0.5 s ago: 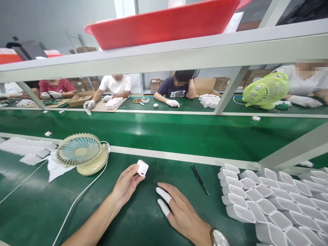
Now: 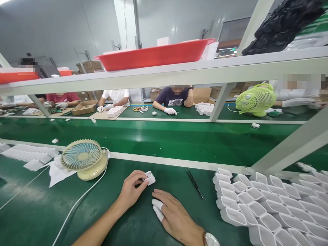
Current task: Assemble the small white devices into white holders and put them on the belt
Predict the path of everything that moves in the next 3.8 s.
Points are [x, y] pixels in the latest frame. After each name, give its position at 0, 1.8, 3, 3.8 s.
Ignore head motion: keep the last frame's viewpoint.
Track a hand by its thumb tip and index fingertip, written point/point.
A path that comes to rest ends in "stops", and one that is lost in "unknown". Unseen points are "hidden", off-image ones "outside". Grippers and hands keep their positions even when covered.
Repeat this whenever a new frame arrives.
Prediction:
white holder with small device inside: [150, 178] [150, 148] stops
empty white plastic holder: hidden [193, 193] [142, 169] [142, 173]
left hand: [147, 180]/[148, 179] [192, 197]/[193, 193] [137, 175]/[139, 159] [145, 179]/[144, 163]
right hand: [159, 205]/[152, 201] [158, 207]/[149, 202] [154, 200]/[150, 202] [154, 201]/[150, 201]

